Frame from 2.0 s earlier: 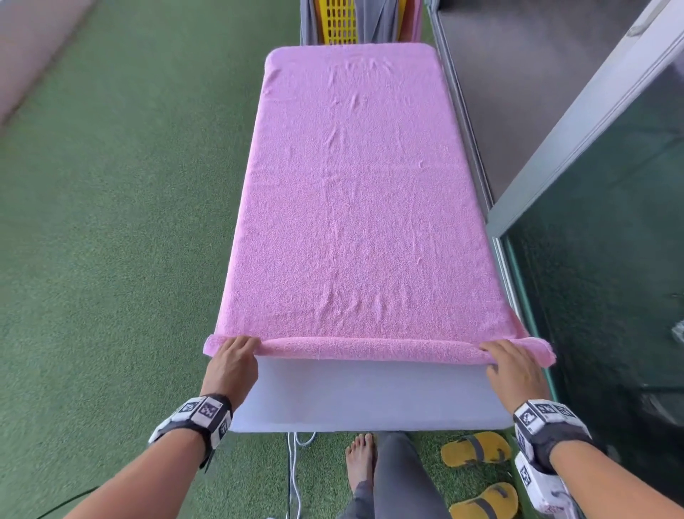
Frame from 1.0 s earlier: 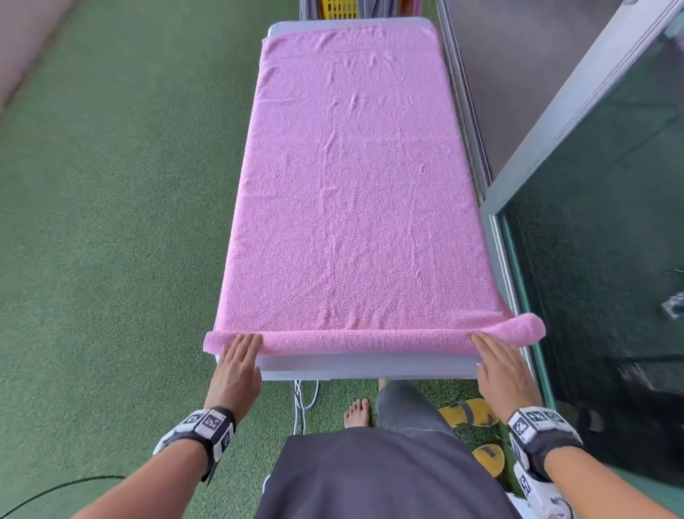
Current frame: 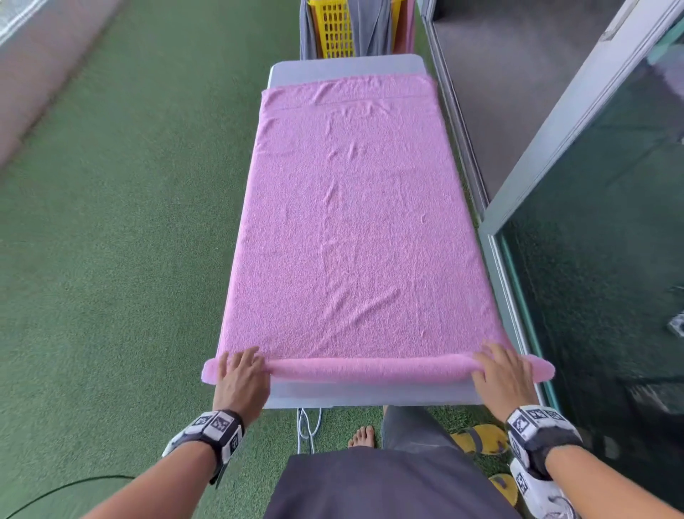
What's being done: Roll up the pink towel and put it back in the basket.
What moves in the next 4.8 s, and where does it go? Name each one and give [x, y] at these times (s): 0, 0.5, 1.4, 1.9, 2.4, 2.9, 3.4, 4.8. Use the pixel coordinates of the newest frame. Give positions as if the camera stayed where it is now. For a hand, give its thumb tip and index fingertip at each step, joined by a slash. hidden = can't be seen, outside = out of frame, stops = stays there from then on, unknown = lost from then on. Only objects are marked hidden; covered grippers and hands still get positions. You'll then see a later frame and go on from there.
pink towel: [355, 230] [359, 232] [362, 237] [363, 243] stops
left hand: [257, 376]/[263, 365] [255, 372]/[265, 357] [278, 403]/[280, 381] [281, 400]/[285, 378] [281, 389]/[284, 373] [278, 387]/[283, 374] [284, 380]/[286, 366] [272, 354]/[285, 335]
right hand: [476, 371]/[473, 358] [488, 370]/[475, 350] [488, 403]/[477, 378] [488, 395]/[478, 373] [489, 394]/[479, 369] [483, 393]/[473, 370] [479, 373]/[472, 351] [482, 358]/[468, 332]

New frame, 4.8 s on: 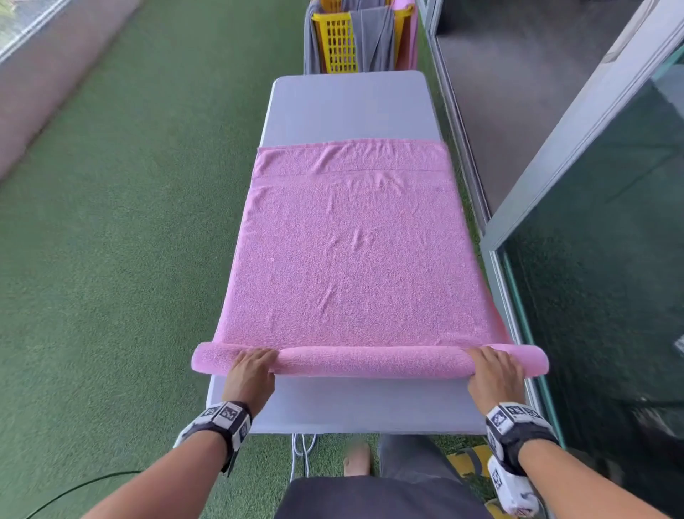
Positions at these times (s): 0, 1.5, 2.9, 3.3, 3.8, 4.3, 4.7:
pink towel: [359, 268] [354, 290] [358, 298] [359, 287] [363, 318] [365, 334] [365, 342]
left hand: [265, 377]/[278, 357] [271, 362]/[269, 354] [273, 390]/[271, 344] [266, 333]/[267, 306] [274, 354]/[277, 343] [276, 375]/[274, 366] [276, 403]/[278, 370]
right hand: [480, 386]/[465, 359] [457, 369]/[451, 352] [461, 389]/[456, 345] [459, 334]/[456, 311] [462, 372]/[455, 356] [459, 376]/[458, 357] [466, 395]/[463, 356]

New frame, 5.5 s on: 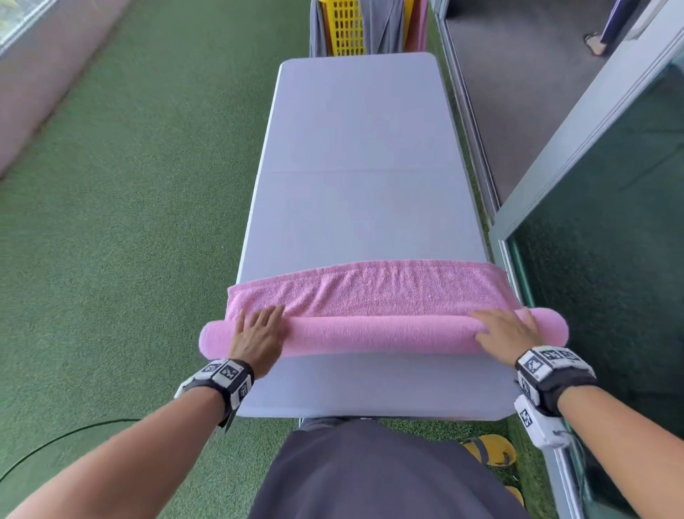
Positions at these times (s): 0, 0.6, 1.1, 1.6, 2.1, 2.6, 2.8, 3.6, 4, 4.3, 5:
pink towel: [381, 321] [379, 319] [380, 313] [380, 294] [381, 299] [385, 247] [385, 225] [390, 281] [380, 298] [325, 302] [199, 319]
left hand: [284, 324]/[283, 304] [284, 318]/[278, 296] [288, 312]/[287, 299] [334, 311]/[319, 276] [282, 329]/[282, 293] [316, 304]/[297, 289] [366, 300]/[345, 293] [408, 341]/[398, 344] [327, 403]/[331, 407] outside outside
right hand: [478, 328]/[469, 309] [473, 312]/[471, 289] [468, 317]/[465, 293] [409, 310]/[423, 277] [453, 313]/[464, 285] [445, 286]/[474, 275] [407, 291]/[439, 274] [372, 309]/[420, 278] [377, 330]/[403, 290] [322, 330]/[349, 284] [184, 344]/[227, 304]

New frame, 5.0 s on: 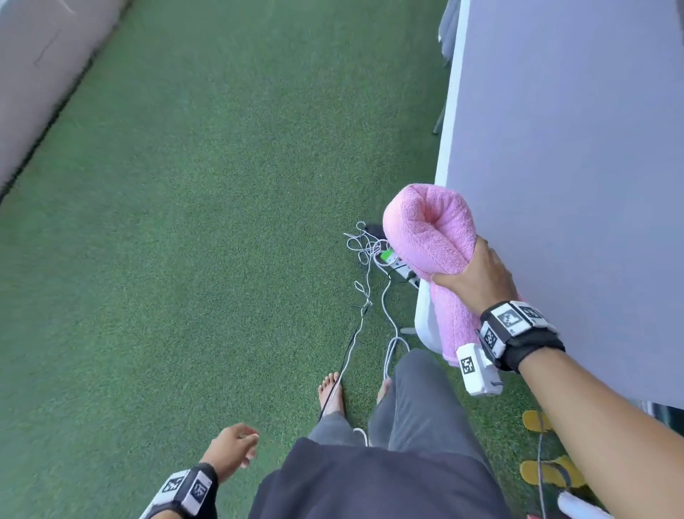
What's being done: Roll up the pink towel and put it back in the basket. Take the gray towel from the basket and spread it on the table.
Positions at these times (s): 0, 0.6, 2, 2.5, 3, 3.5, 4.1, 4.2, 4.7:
pink towel: [444, 254] outside outside outside hidden hidden outside outside outside
gray towel: [449, 30] [449, 30] [449, 30] [449, 30] [449, 30] [449, 30] [449, 30] [449, 30] outside
left hand: [251, 443]/[256, 446] [277, 374]/[281, 375] unknown
right hand: [432, 277]/[474, 244] [469, 225]/[518, 198] outside outside unknown

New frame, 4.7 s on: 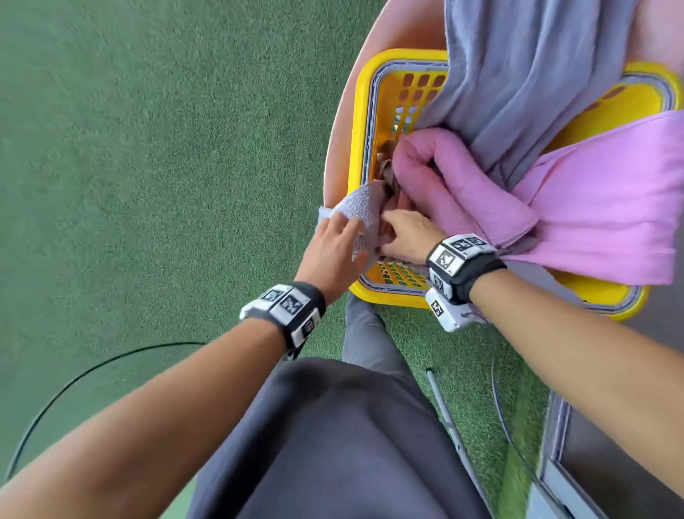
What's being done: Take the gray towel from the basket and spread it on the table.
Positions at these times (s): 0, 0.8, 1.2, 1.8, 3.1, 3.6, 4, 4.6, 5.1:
gray towel: [361, 214] [359, 225] [295, 132] hidden outside outside outside outside outside
left hand: [362, 257]/[357, 242] [352, 205]/[349, 204] outside unknown
right hand: [380, 251]/[387, 237] [370, 240]/[372, 210] outside/[287, 28] unknown

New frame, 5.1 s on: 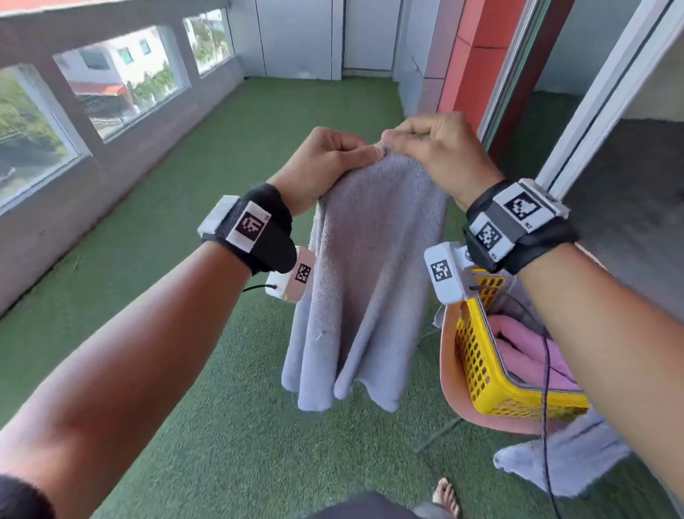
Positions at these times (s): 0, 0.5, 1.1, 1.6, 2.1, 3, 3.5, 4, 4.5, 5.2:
gray towel: [361, 273] [356, 333] [371, 318] [368, 305] [365, 317] [359, 310] [356, 333] [360, 314] stops
left hand: [385, 150]/[371, 177] [387, 213]/[369, 238] [391, 202]/[378, 236] [377, 183]/[342, 218] [397, 184]/[371, 221] [381, 181]/[351, 220] [387, 191]/[354, 221] [374, 207]/[355, 230] [366, 195]/[374, 197] [373, 210]/[361, 240]
right hand: [382, 134]/[383, 148] [369, 231]/[361, 241] [431, 172]/[422, 179] [405, 177]/[391, 191] [385, 204]/[376, 218] [425, 164]/[406, 172] [364, 231]/[355, 241] [405, 185]/[393, 196] [378, 206]/[374, 211] [385, 183]/[391, 205]

